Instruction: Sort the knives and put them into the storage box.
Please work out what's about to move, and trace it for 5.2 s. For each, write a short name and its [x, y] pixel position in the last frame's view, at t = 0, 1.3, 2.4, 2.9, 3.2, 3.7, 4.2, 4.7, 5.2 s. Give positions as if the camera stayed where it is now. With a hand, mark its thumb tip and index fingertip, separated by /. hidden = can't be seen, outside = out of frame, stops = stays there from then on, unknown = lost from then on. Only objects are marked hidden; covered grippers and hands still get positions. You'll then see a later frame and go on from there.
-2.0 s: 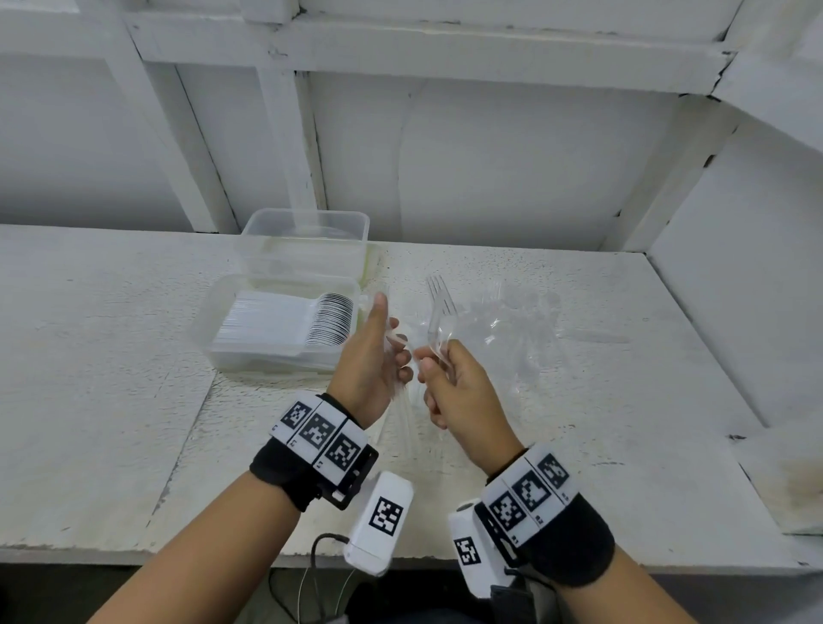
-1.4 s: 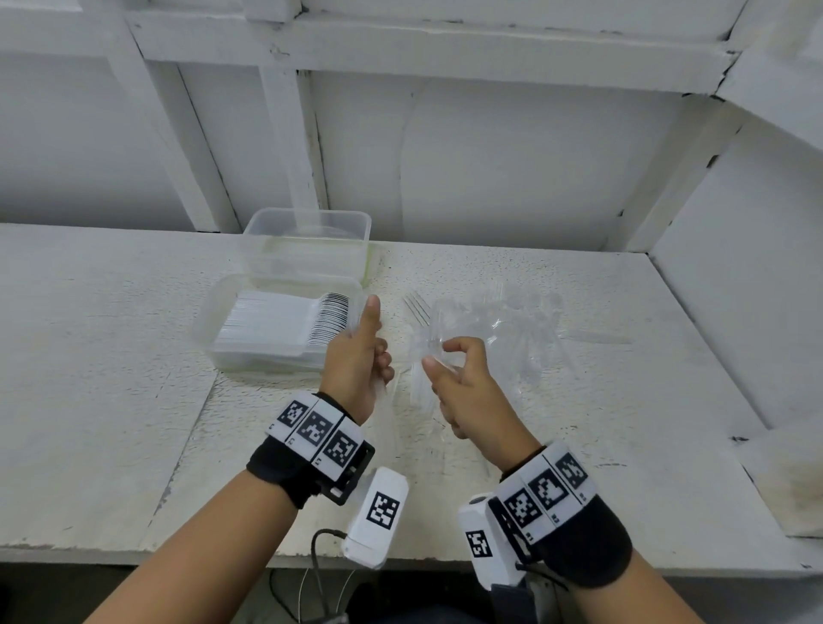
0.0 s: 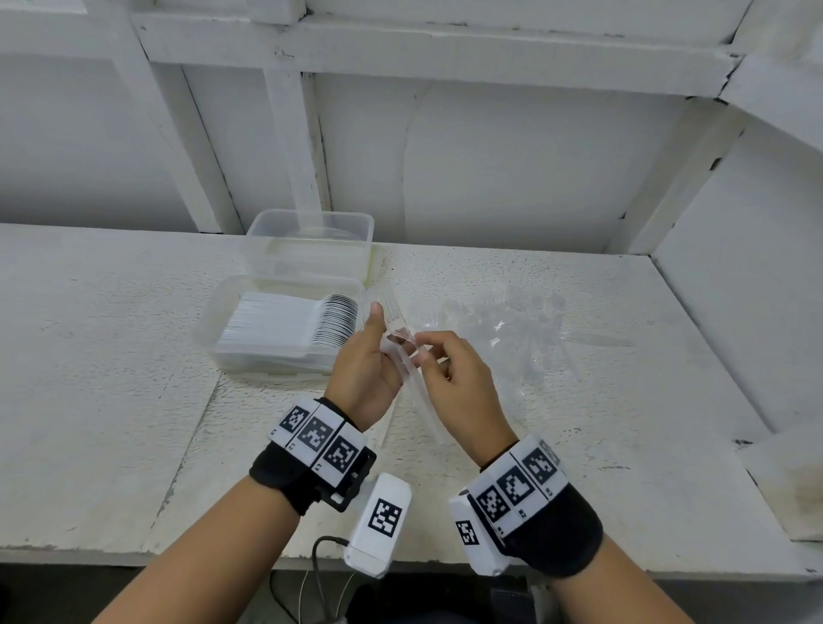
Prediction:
bunch of clear plastic forks: [406, 360] [379, 302] [301, 217] [298, 257] [300, 269] [300, 269] [300, 269] hidden hidden
left hand: [380, 302]/[407, 324] [359, 253]/[367, 266] [261, 186]/[265, 200] [249, 240]/[244, 252] [246, 240]/[246, 251] [248, 235]/[245, 248] [267, 212]/[276, 219] [401, 351]/[407, 342] [415, 350]/[409, 357]
right hand: [422, 348]/[412, 334] [391, 311]/[381, 283] [322, 205]/[326, 205] [321, 252]/[327, 242] [317, 248]/[317, 253] [321, 242]/[322, 250] [343, 236]/[335, 242] [440, 343]/[428, 338] [473, 367]/[459, 362]

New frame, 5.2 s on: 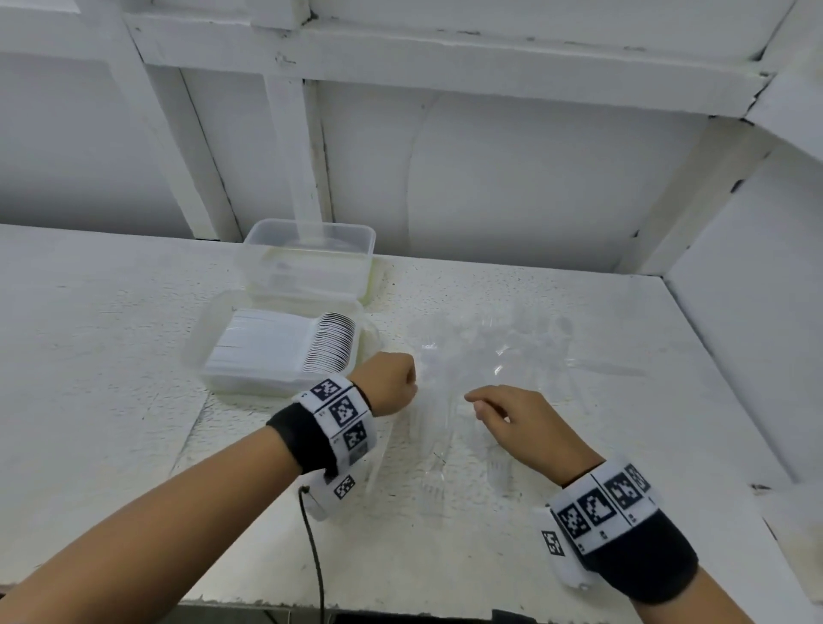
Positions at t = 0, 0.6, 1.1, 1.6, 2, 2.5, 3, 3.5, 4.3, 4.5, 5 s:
bunch of clear plastic forks: hidden hidden [361, 364] [370, 362] [424, 368] [416, 380] [385, 361] [348, 372] [369, 381] [367, 381] [378, 386]
few clear plastic forks: hidden hidden hidden [469, 368] [537, 418] [516, 412] [472, 380] hidden hidden hidden [468, 390]
left hand: [413, 377]/[407, 383] [356, 381]/[358, 382] [367, 371]/[367, 377] [370, 376]/[376, 377] [428, 384]/[409, 371] [417, 406]/[406, 404] [379, 389]/[381, 396] [355, 398]/[348, 402] [371, 403]/[367, 415] [370, 401]/[365, 416] [383, 426]/[364, 432]
right hand: [475, 400]/[460, 392] [433, 387]/[427, 376] [434, 406]/[425, 385] [476, 360]/[449, 355] [525, 397]/[510, 390] [511, 410]/[505, 391] [463, 381]/[462, 386] [416, 383]/[427, 391] [406, 387]/[425, 399] [424, 386]/[430, 394] [459, 381]/[447, 379]

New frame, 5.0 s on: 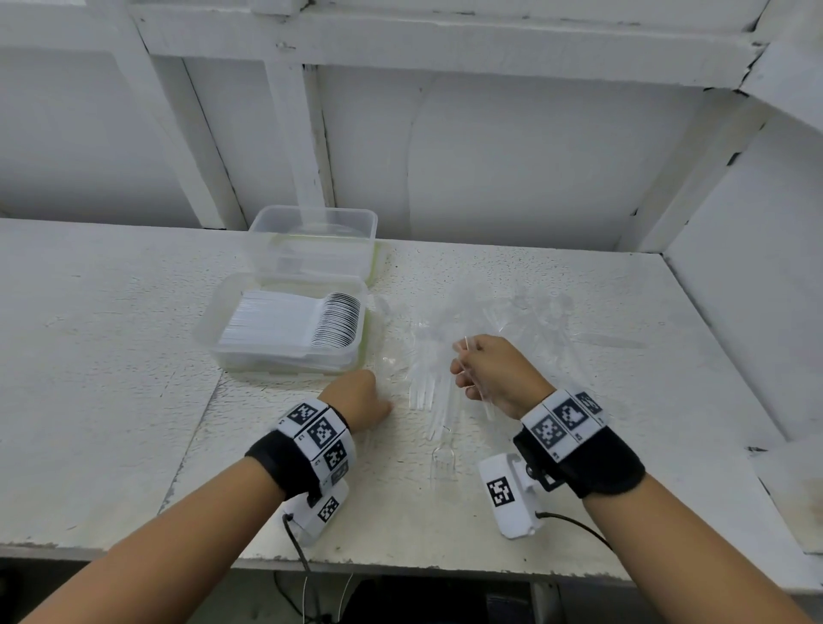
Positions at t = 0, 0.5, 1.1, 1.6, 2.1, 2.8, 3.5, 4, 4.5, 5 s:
bunch of clear plastic forks: [383, 360] [358, 354] [304, 352] [318, 344] [389, 373] [400, 365] [399, 392] [396, 388] [375, 362] [391, 370]
few clear plastic forks: [471, 360] [436, 287] [385, 331] [423, 315] [451, 334] [461, 341] [459, 324] [450, 315] [434, 343] hidden
left hand: [389, 398]/[371, 404] [347, 371]/[351, 392] [307, 362]/[307, 379] [325, 353]/[332, 369] [388, 360]/[397, 387] [393, 367]/[407, 370] [399, 374]/[422, 387] [402, 364]/[419, 396] [381, 350]/[399, 359] [395, 360]/[409, 358]
right hand: [461, 352]/[450, 350] [414, 299]/[425, 318] [382, 354]/[388, 361] [417, 348]/[413, 348] [423, 338]/[426, 352] [428, 354]/[434, 366] [429, 335]/[427, 355] [425, 340]/[444, 329] [410, 361]/[415, 353] [399, 366]/[387, 369]

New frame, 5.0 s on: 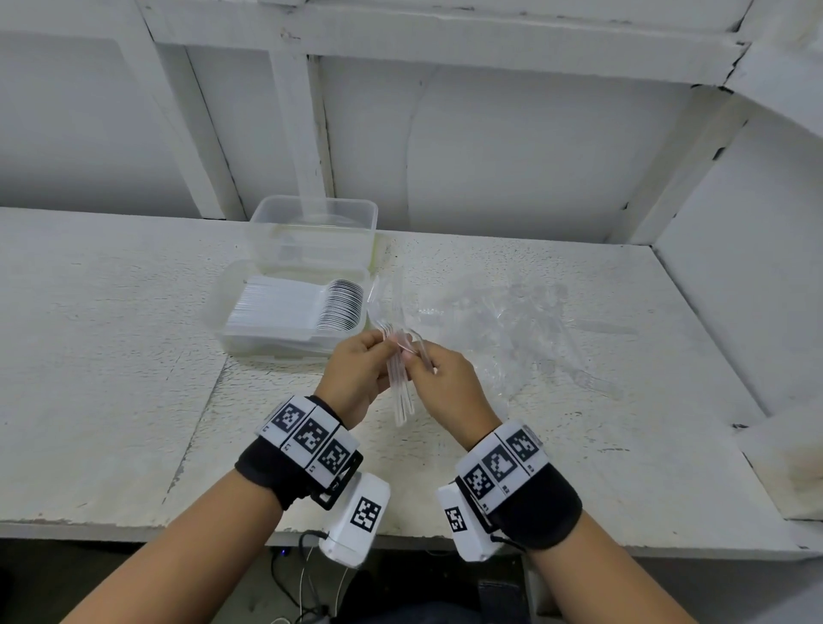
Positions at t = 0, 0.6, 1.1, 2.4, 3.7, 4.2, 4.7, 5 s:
bunch of clear plastic forks: [396, 350] [400, 357] [399, 356] [401, 332] [366, 274] [321, 183] [291, 233] [291, 237]
left hand: [400, 340]/[413, 339] [409, 345]/[420, 343] [408, 341]/[416, 345] [393, 312]/[428, 328] [344, 223]/[356, 244] [279, 154]/[289, 190] [246, 218]/[244, 229] [249, 223]/[247, 230]
right hand: [405, 345]/[393, 349] [423, 330]/[423, 335] [411, 330]/[401, 330] [404, 336]/[400, 305] [372, 287]/[372, 260] [347, 192]/[341, 180] [314, 224]/[324, 220] [314, 229]/[328, 233]

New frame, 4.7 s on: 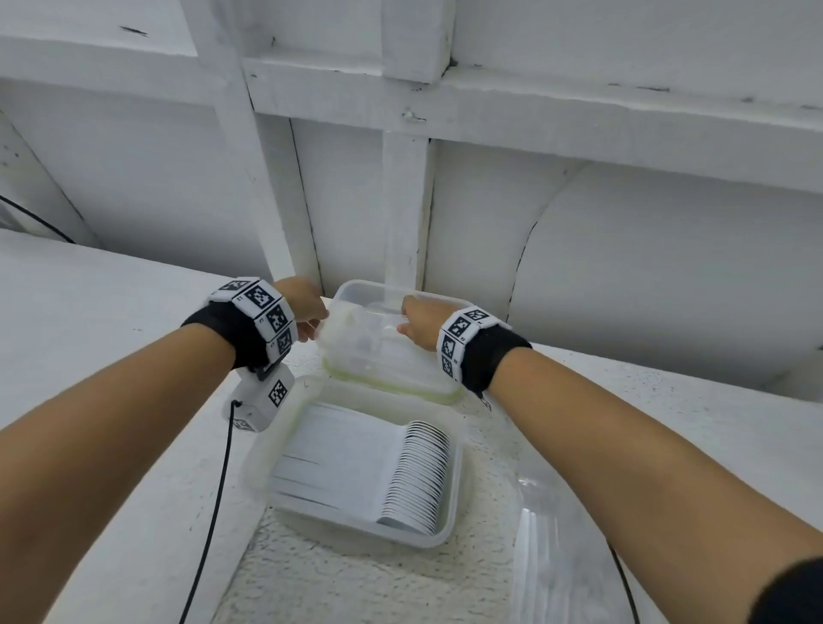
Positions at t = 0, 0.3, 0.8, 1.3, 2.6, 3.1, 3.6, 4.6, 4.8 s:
bunch of clear plastic forks: hidden hidden hidden hidden outside [476, 555] [548, 534] [468, 531] [468, 532]
few clear plastic forks: hidden hidden hidden hidden hidden [549, 513] [659, 590] [555, 505] [543, 510]
left hand: [321, 315]/[317, 324] [323, 318]/[320, 324] [321, 310]/[319, 320] [397, 325]/[401, 342] [481, 571]/[488, 599] [487, 561]/[488, 575] [561, 537]/[535, 573] [475, 564]/[481, 582] [472, 566]/[479, 587]
right hand: [398, 323]/[410, 316] [396, 328]/[411, 327] [406, 327]/[405, 327] [474, 381]/[456, 369] [551, 544]/[543, 543] [547, 515]/[559, 538] [669, 583]/[654, 581] [539, 534]/[555, 556] [533, 523]/[560, 549]

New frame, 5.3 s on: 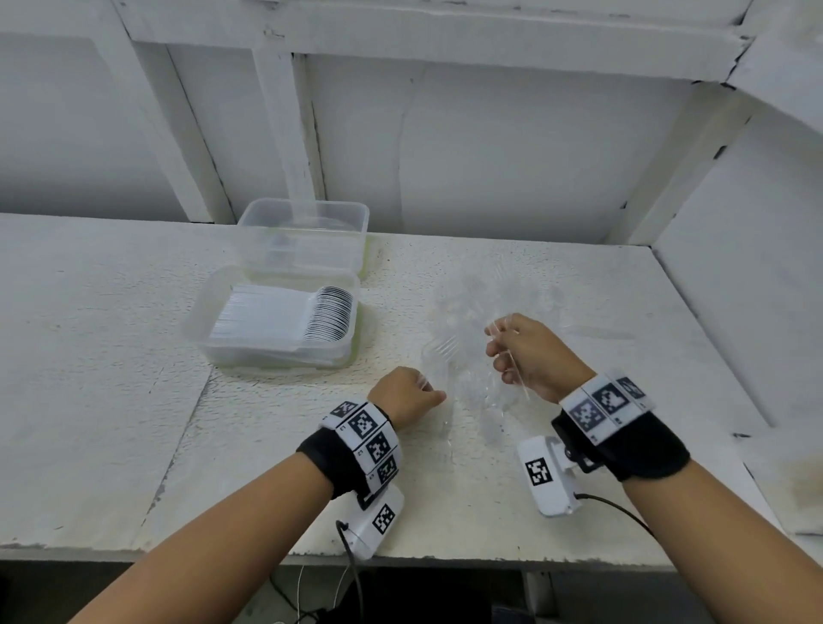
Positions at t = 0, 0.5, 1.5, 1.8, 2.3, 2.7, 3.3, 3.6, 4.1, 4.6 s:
bunch of clear plastic forks: [430, 371] [382, 345] [344, 349] [343, 353] [346, 345] [370, 349] [374, 335] [387, 334] [393, 337] [396, 349]
few clear plastic forks: [502, 345] [487, 326] [425, 322] [416, 323] [440, 289] [441, 278] [432, 292] [430, 304] hidden hidden
left hand: [442, 393]/[418, 401] [386, 363]/[379, 375] [349, 365]/[352, 376] [351, 366]/[350, 380] [350, 357]/[363, 353] [375, 347]/[394, 355] [386, 324]/[402, 337] [390, 326]/[406, 329] [399, 332]/[410, 336] [401, 343]/[411, 352]
right hand: [493, 332]/[486, 334] [480, 335]/[480, 352] [421, 343]/[444, 347] [425, 348]/[437, 349] [428, 310]/[428, 310] [414, 289]/[419, 297] [414, 300]/[416, 308] [408, 324]/[411, 295] [400, 324]/[390, 318] [402, 319]/[402, 307]

